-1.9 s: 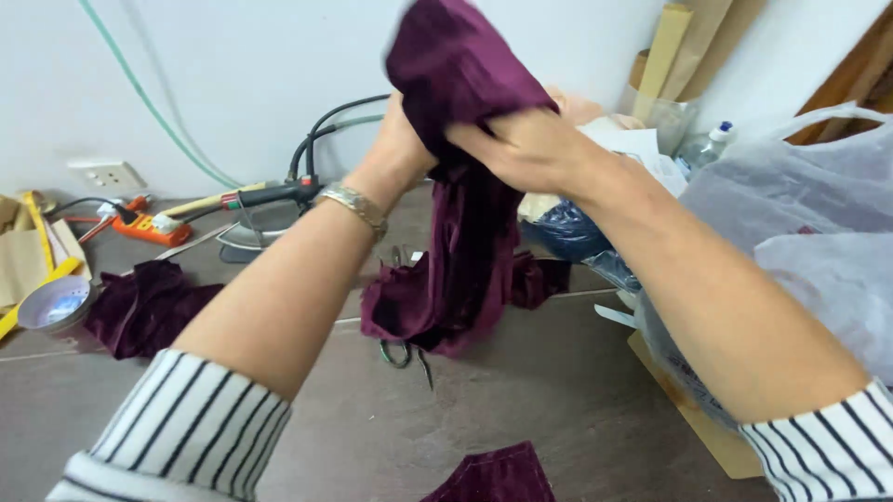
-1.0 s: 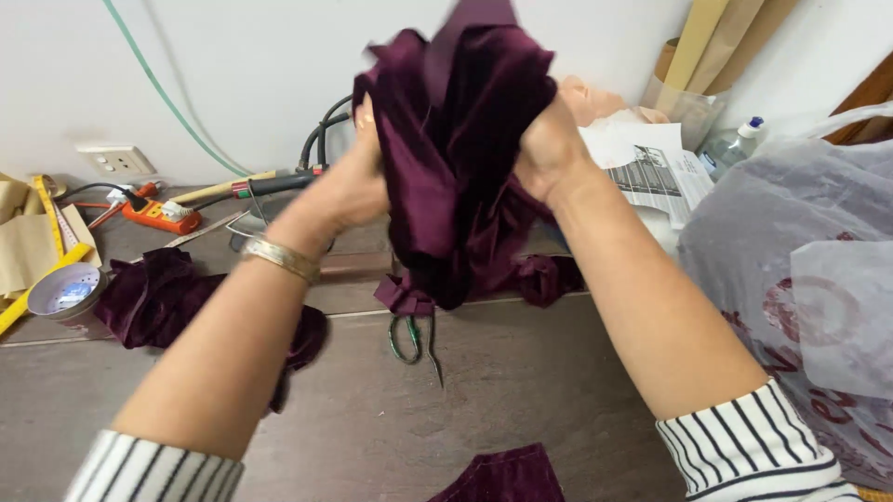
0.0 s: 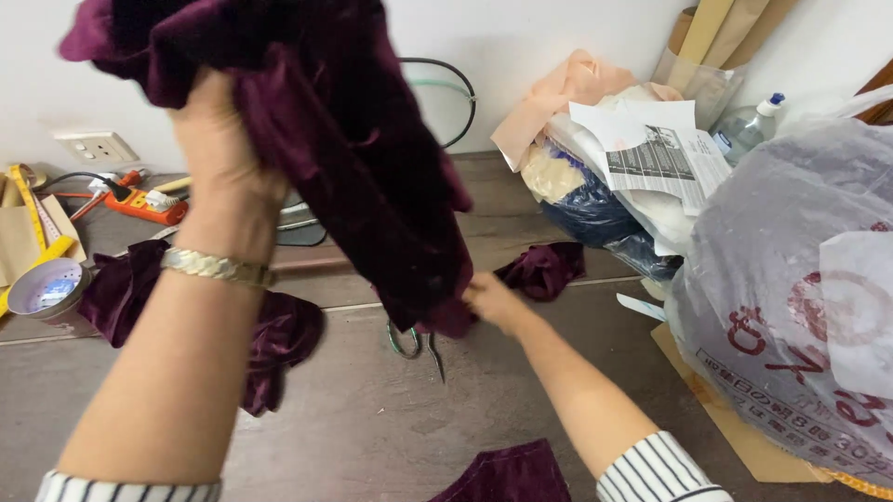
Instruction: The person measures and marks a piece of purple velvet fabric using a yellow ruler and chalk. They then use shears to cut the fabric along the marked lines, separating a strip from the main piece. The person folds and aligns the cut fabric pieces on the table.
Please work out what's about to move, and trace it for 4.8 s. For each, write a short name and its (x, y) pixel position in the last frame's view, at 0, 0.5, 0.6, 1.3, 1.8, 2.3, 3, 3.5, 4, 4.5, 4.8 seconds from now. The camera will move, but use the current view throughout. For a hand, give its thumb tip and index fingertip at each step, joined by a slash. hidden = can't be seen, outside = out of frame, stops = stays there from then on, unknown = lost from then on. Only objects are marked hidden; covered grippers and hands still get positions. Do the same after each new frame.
large purple velvet fabric: (335, 139) (413, 165) (416, 186) (415, 262) (373, 270) (566, 176) (493, 196) (422, 253) (435, 272) (432, 273) (442, 269)
green-handled shears: (416, 339) (416, 339) (416, 339) (416, 339) (416, 339) (416, 339) (416, 339) (410, 311) (384, 324) (358, 317) (358, 317)
left hand: (268, 104)/(257, 91) (321, 169)/(310, 161) (363, 177)/(350, 169) (362, 222)/(349, 220) (318, 243)/(308, 238) (500, 150)/(482, 164) (423, 165)/(441, 176) (142, 224)/(177, 206) (115, 323)/(156, 297) (115, 343)/(152, 318) (114, 332)/(153, 302)
right hand: (449, 282)/(445, 270) (529, 45)/(518, 18) (465, 91)/(440, 73) (494, 268)/(497, 251) (539, 286)/(536, 264) (702, 106)/(702, 93) (458, 268)/(440, 220) (410, 332)/(418, 322) (399, 324)/(409, 321) (483, 281)/(483, 263) (480, 266)/(484, 252)

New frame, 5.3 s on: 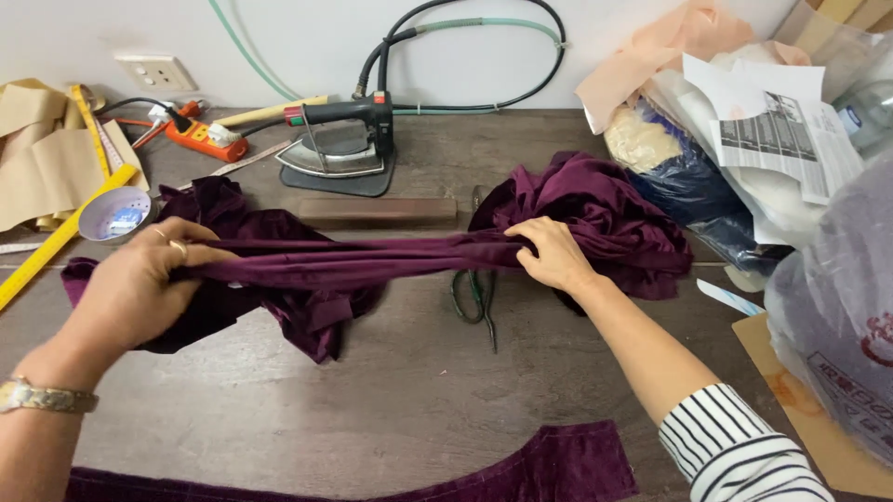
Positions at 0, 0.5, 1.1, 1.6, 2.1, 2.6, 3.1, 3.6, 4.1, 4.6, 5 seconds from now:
large purple velvet fabric: (565, 223) (549, 241) (544, 204) (566, 228) (690, 141) (604, 264) (596, 310) stops
left hand: (192, 284)/(240, 260) (199, 326)/(260, 305) (230, 264)/(251, 192) (209, 139)/(245, 104) (208, 126)/(238, 89) (191, 283)/(223, 248) (261, 396)/(260, 344) (396, 383)/(399, 368) (396, 372)/(394, 368) (393, 372)/(388, 371) (392, 383)/(392, 381)
right hand: (521, 251)/(504, 235) (452, 273)/(443, 254) (618, 170)/(601, 152) (691, 226)/(683, 217) outside (698, 286)/(684, 264) (631, 405)/(624, 383) (594, 395)/(593, 387) (592, 393)/(590, 385) (579, 399)/(578, 386) (581, 392)/(577, 387)

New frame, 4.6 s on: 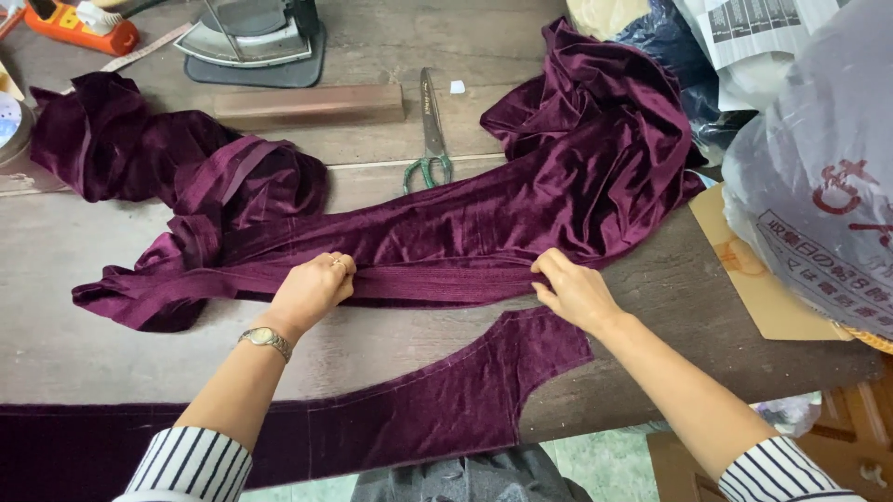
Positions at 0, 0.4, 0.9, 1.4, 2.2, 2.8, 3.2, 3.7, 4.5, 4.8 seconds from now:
large purple velvet fabric: (551, 195) (550, 195) (553, 194) (564, 183) (543, 173) (550, 79) (577, 108) (559, 180) (543, 168) (526, 158)
green-handled shears: (431, 144) (431, 144) (431, 144) (431, 144) (431, 144) (431, 144) (431, 144) (431, 144) (394, 117) (367, 108)
left hand: (350, 280)/(344, 279) (351, 291)/(350, 289) (354, 296)/(350, 288) (341, 272)/(336, 267) (309, 181)/(320, 185) outside (320, 118)/(306, 88) (351, 284)/(360, 277) (370, 306)/(371, 290) (366, 302)/(370, 290)
right hand: (539, 286)/(537, 274) (541, 280)/(537, 275) (554, 278)/(543, 276) (523, 289)/(523, 263) (615, 179)/(615, 176) outside outside (650, 222)/(647, 212) (421, 150)/(445, 133) (419, 144)/(438, 141)

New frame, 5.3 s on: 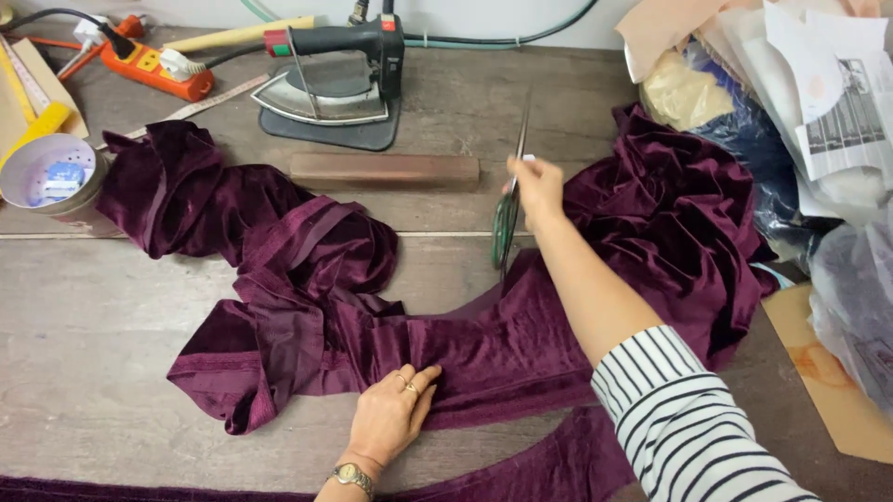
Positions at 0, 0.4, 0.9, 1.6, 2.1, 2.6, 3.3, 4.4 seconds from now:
large purple velvet fabric: (635, 265) (596, 300) (621, 296) (649, 300) (636, 297) (633, 285) (639, 294) (632, 297)
green-handled shears: (513, 188) (693, 207) (726, 427) (657, 448) (704, 482) outside outside (632, 476)
left hand: (434, 386)/(439, 367) (439, 351)/(433, 353) (463, 326)/(448, 325) (560, 324)/(568, 345) (551, 368)/(534, 361) (534, 304)/(543, 288) (530, 391)/(530, 385) (526, 398)/(526, 391)
right hand: (511, 157)/(514, 174) (640, 139)/(621, 159) (656, 348)/(648, 351) (617, 433)/(601, 393) (628, 458)/(629, 453) (658, 480)/outside (636, 497)/outside (592, 425)/(599, 475)

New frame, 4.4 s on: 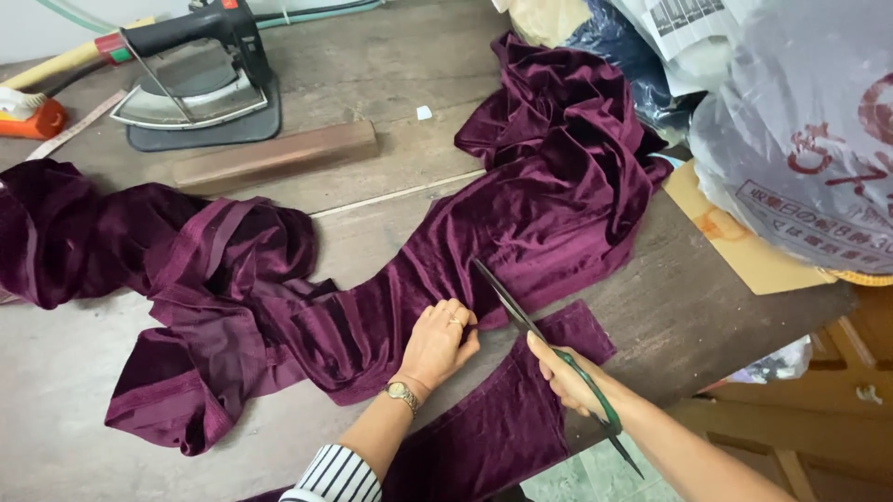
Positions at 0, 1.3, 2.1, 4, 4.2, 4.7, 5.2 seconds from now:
large purple velvet fabric: (544, 209) (538, 189) (560, 162) (560, 162) (560, 162) (569, 164) (543, 154)
crumpled purple velvet scrap: (126, 234) (126, 234) (126, 234) (113, 168) (127, 147) stops
green-handled shears: (544, 346) (496, 261) (535, 225) (403, 207) (385, 206) (379, 192) (373, 175)
left hand: (474, 331)/(472, 324) (475, 337)/(469, 328) (329, 307)/(328, 297) (130, 171)/(139, 179) (265, 233)/(250, 221) (368, 240)/(370, 216) (478, 229)/(449, 160)
right hand: (532, 331)/(551, 374) (477, 255)/(509, 289) (518, 238)/(564, 229) (398, 242)/(418, 231) (406, 222)/(414, 209) (581, 174)/(609, 133) (527, 220)/(527, 190)

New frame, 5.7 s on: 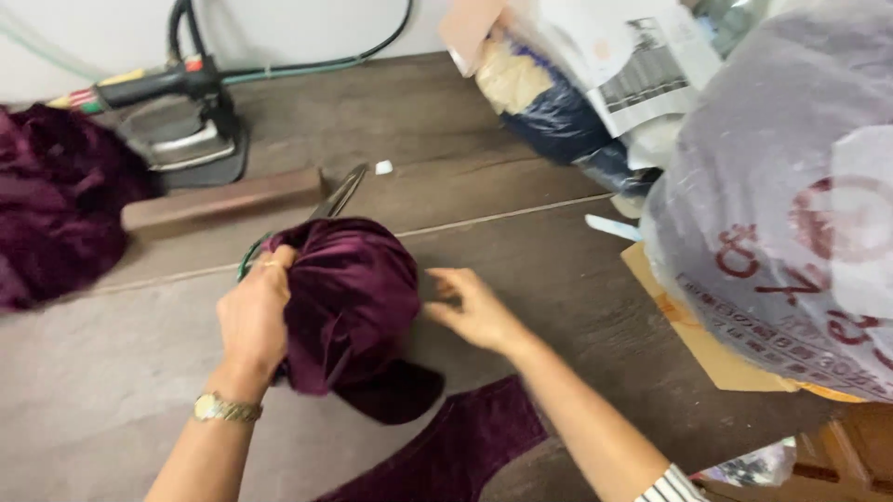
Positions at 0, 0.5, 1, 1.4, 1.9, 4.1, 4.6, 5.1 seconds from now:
large purple velvet fabric: (349, 307) (336, 329) (401, 272) (534, 237) (544, 223) stops
small white tailor's chalk: (382, 167) (382, 167) (382, 167) (382, 167) (391, 169) (224, 440) (218, 458) (226, 435)
left hand: (282, 279)/(297, 269) (303, 315)/(254, 271) (402, 295)/(375, 258) (364, 317)/(362, 299) (218, 394)/(223, 383) unknown
right hand: (433, 308)/(434, 277) (380, 362)/(392, 266) (448, 281)/(422, 235) (496, 203)/(481, 177) (394, 173)/(400, 165) (246, 433)/(251, 430) (241, 453)/(245, 446) (245, 435)/(245, 423)

